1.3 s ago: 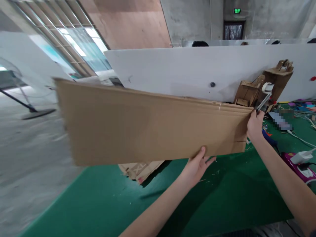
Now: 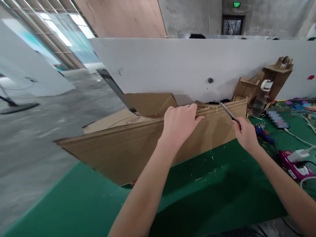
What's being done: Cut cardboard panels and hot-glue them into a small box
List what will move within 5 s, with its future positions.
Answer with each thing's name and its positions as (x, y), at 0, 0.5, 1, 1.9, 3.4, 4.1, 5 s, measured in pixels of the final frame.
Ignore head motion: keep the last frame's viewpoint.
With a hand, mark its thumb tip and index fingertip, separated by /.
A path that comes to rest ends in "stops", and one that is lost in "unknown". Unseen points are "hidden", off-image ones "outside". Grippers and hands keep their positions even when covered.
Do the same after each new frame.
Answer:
utility knife: (231, 115) (224, 116) (220, 112) (220, 112) (222, 116) (220, 113) (221, 117)
left hand: (202, 116)/(194, 116) (205, 115)/(201, 114) (208, 111)/(204, 116) (209, 112)/(206, 117) (213, 110)/(210, 115) (212, 109)/(209, 113) (214, 110)/(210, 116)
right hand: (233, 121)/(232, 124) (226, 124)/(222, 119) (224, 123)/(225, 114) (225, 123)/(225, 112) (226, 125)/(223, 128) (223, 120)/(227, 123) (224, 128)/(226, 131)

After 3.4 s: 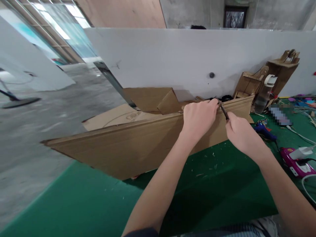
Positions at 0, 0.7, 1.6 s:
right hand: (228, 122)/(225, 124) (225, 116)/(229, 120) (226, 124)/(228, 128)

